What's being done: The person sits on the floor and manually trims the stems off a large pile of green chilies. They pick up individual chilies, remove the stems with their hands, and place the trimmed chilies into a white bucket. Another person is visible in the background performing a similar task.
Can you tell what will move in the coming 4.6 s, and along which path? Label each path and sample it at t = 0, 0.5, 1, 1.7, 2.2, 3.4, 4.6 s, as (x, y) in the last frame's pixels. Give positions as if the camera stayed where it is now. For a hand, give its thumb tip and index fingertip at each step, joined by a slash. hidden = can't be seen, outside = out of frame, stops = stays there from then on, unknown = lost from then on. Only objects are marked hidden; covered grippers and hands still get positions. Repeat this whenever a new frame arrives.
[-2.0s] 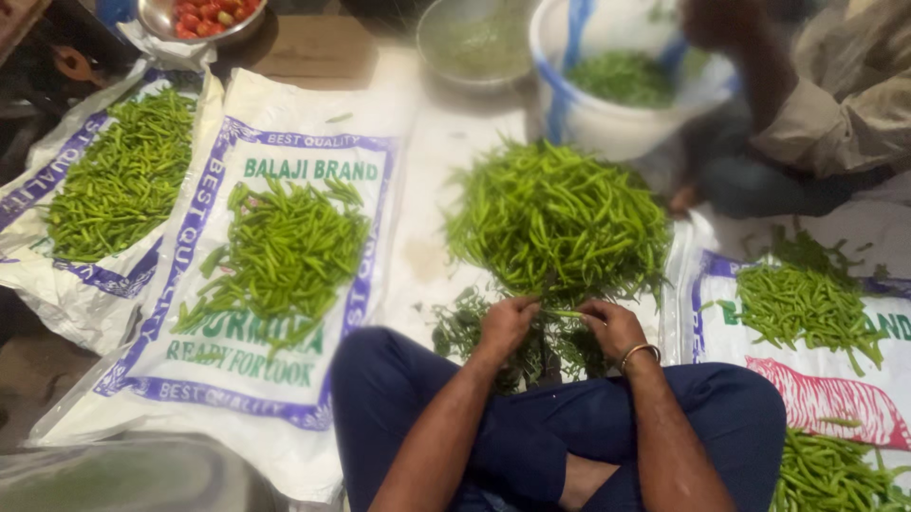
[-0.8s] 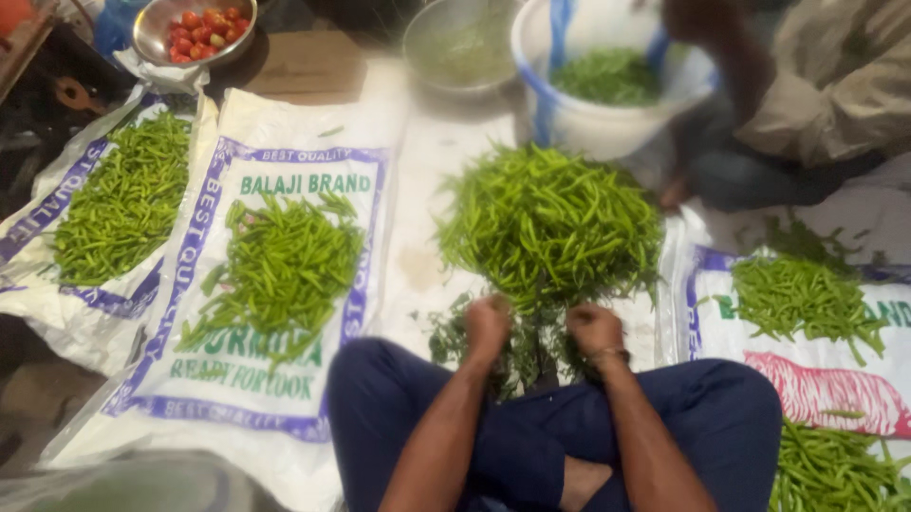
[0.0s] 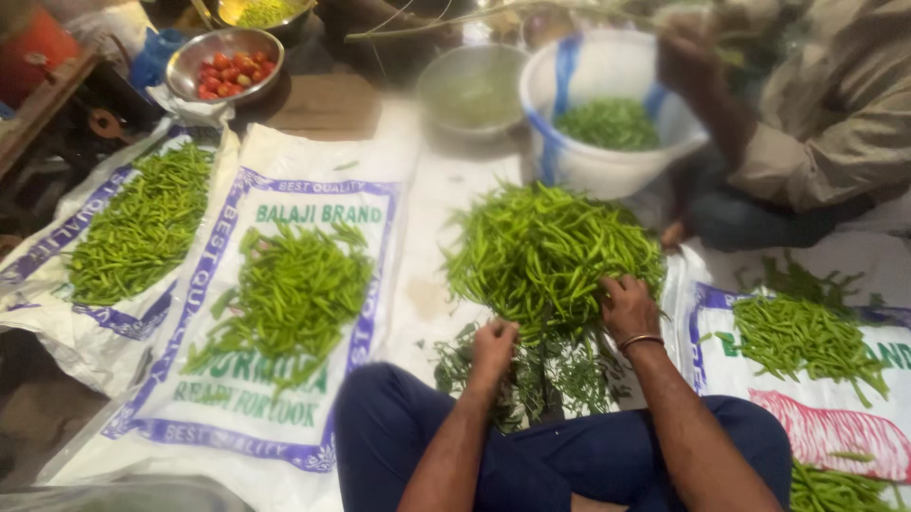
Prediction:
green chili: (604, 294) (592, 345) (579, 344) (541, 342) hidden hidden hidden
left hand: (513, 323)/(516, 333) (517, 323)/(518, 329) (533, 341)/(533, 338) (538, 348)/(537, 339) (483, 303)/(479, 299) (530, 344)/(531, 339) (426, 312)/(424, 308)
right hand: (601, 300)/(602, 283) (590, 340)/(590, 337) (572, 341)/(574, 340) (560, 346)/(560, 343) (598, 295)/(596, 285) (563, 354)/(560, 345) (668, 311)/(673, 308)

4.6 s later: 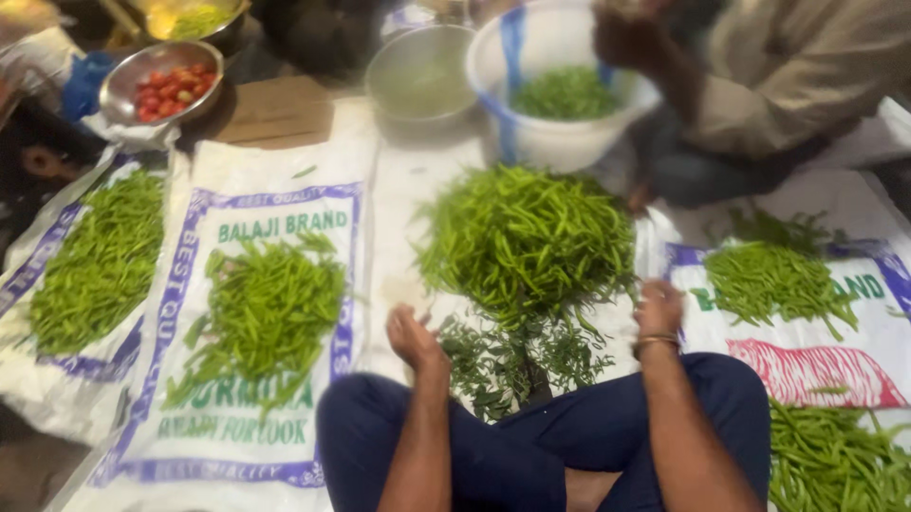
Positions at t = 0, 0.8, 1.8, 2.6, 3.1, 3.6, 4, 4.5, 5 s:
green chili: hidden hidden (558, 236) (557, 327) (559, 323) (513, 332) hidden hidden hidden
left hand: (403, 310)/(401, 307) (531, 343)/(531, 354) (502, 335)/(497, 335) (499, 322)/(496, 321) (504, 348)/(500, 348) (511, 337)/(510, 329) (398, 302)/(393, 299) (459, 318)/(469, 319) (507, 326)/(507, 323)
right hand: (637, 281)/(641, 277) (537, 334)/(535, 338) (553, 245)/(559, 223) (546, 330)/(548, 328) (546, 324)/(546, 321) (537, 331)/(535, 328) (623, 270)/(631, 262) (583, 246)/(586, 239) (541, 336)/(540, 325)

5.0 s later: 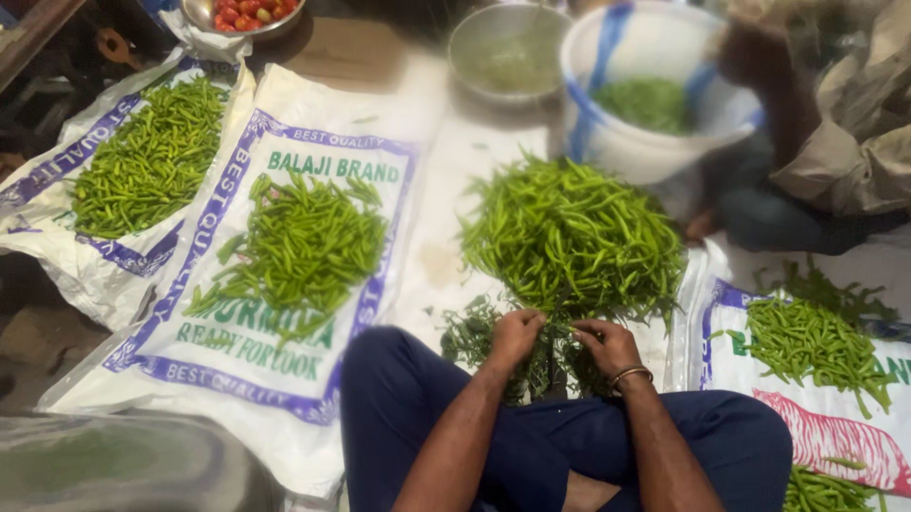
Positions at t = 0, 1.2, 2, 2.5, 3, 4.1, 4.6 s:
left hand: (541, 317)/(539, 315) (551, 334)/(549, 328) (521, 297)/(522, 299) (573, 341)/(576, 348) (538, 338)/(515, 333) (547, 320)/(542, 313) (558, 342)/(558, 328)
right hand: (575, 334)/(575, 323) (571, 335)/(570, 329) (615, 244)/(621, 241) (591, 327)/(579, 324) (636, 325)/(637, 309) (577, 328)/(579, 323) (577, 338)/(575, 319)

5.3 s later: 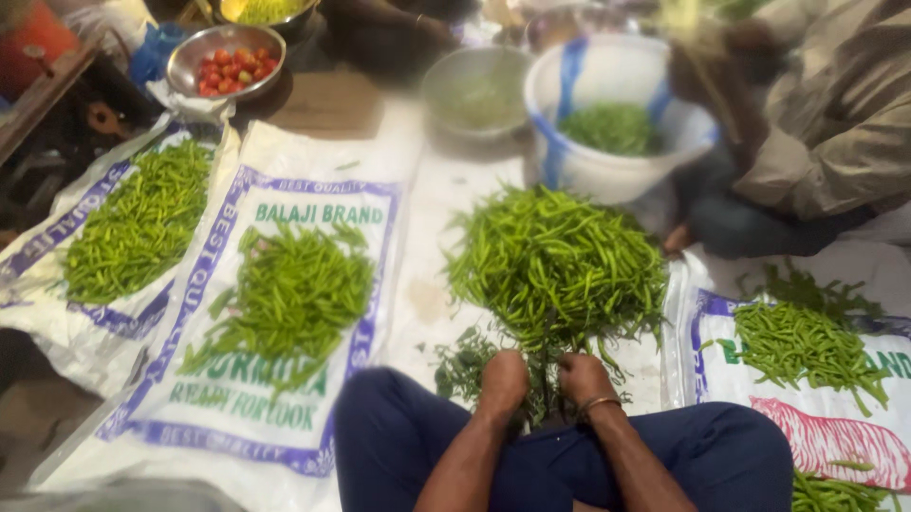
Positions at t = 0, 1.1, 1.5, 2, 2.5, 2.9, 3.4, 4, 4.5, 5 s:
green chili: hidden hidden hidden (614, 283) (593, 368) (573, 357) (560, 363) (545, 349) hidden hidden
left hand: (523, 362)/(519, 359) (545, 344)/(547, 349) (507, 338)/(493, 333) (526, 350)/(525, 349) (520, 335)/(519, 336) (535, 346)/(532, 339) (538, 371)/(538, 361) (551, 350)/(552, 343) (528, 342)/(526, 341) (499, 322)/(504, 324)
right hand: (561, 358)/(564, 354) (563, 373)/(560, 377) (658, 346)/(639, 334) (607, 285)/(615, 284) (605, 379)/(600, 381) (589, 367)/(589, 365) (579, 365)/(577, 362) (572, 354)/(566, 351) (566, 367)/(569, 366) (576, 285)/(578, 277)

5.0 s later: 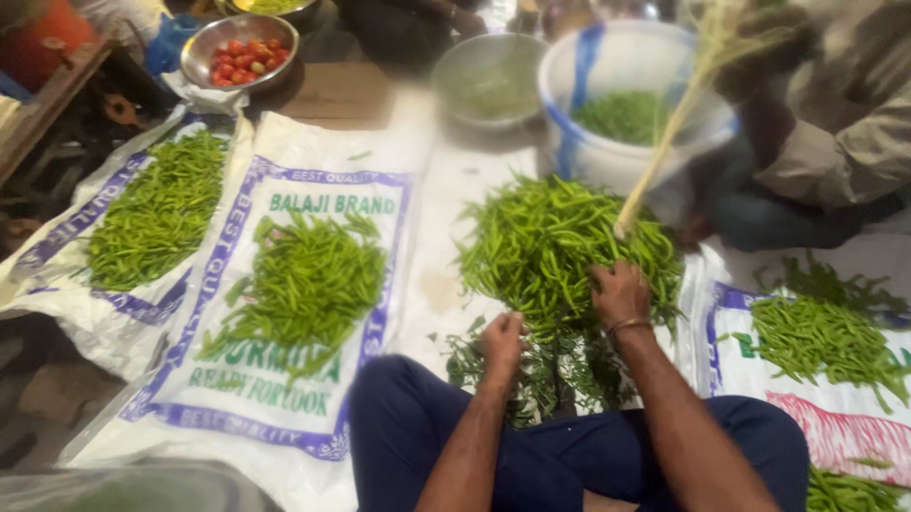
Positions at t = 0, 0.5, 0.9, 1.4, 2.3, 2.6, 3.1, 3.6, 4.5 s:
green chili: hidden (610, 354) (580, 344) (565, 349) hidden hidden hidden hidden hidden
left hand: (516, 314)/(521, 316) (530, 323)/(533, 328) (546, 337)/(543, 331) (554, 359)/(552, 349) (477, 310)/(484, 311) (508, 314)/(513, 318) (529, 323)/(531, 329) (548, 344)/(547, 342) (545, 351)/(542, 344)
right hand: (596, 280)/(598, 272) (636, 346)/(632, 350) (606, 342)/(599, 345) (592, 350)/(587, 349) (618, 299)/(616, 290) (592, 296)/(590, 291) (610, 349)/(602, 347) (592, 343)/(590, 346) (570, 354)/(570, 353)

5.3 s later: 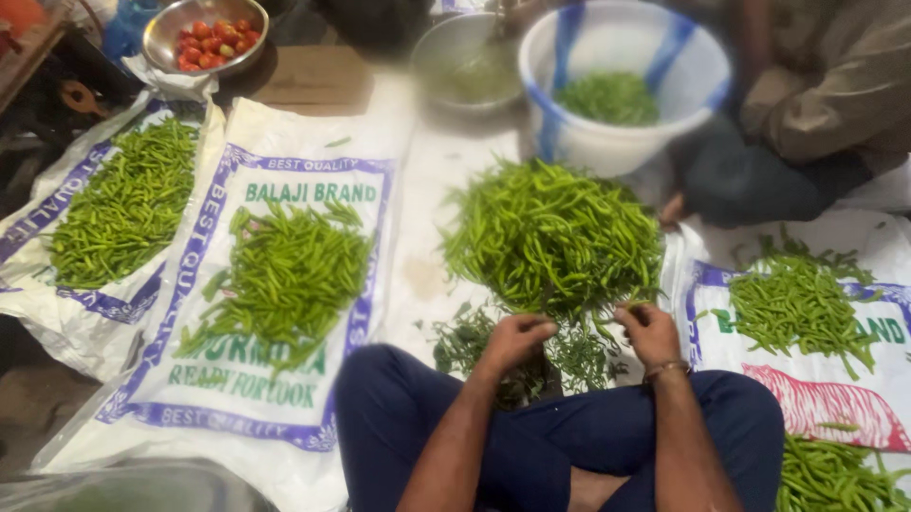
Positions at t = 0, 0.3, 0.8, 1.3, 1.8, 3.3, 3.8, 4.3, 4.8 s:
green chili: (631, 304) (586, 325) hidden hidden hidden hidden hidden hidden hidden
left hand: (552, 327)/(548, 321) (562, 337)/(559, 332) (503, 332)/(495, 327) (510, 333)/(508, 332) (529, 322)/(525, 317) (498, 303)/(500, 307) (548, 322)/(545, 319) (513, 322)/(499, 311) (536, 332)/(533, 327)
right hand: (617, 312)/(617, 308) (588, 326)/(579, 323) (595, 316)/(590, 301) (576, 343)/(586, 340) (572, 330)/(573, 324) (637, 324)/(648, 323) (572, 343)/(563, 345) (638, 301)/(632, 287) (603, 323)/(591, 322)

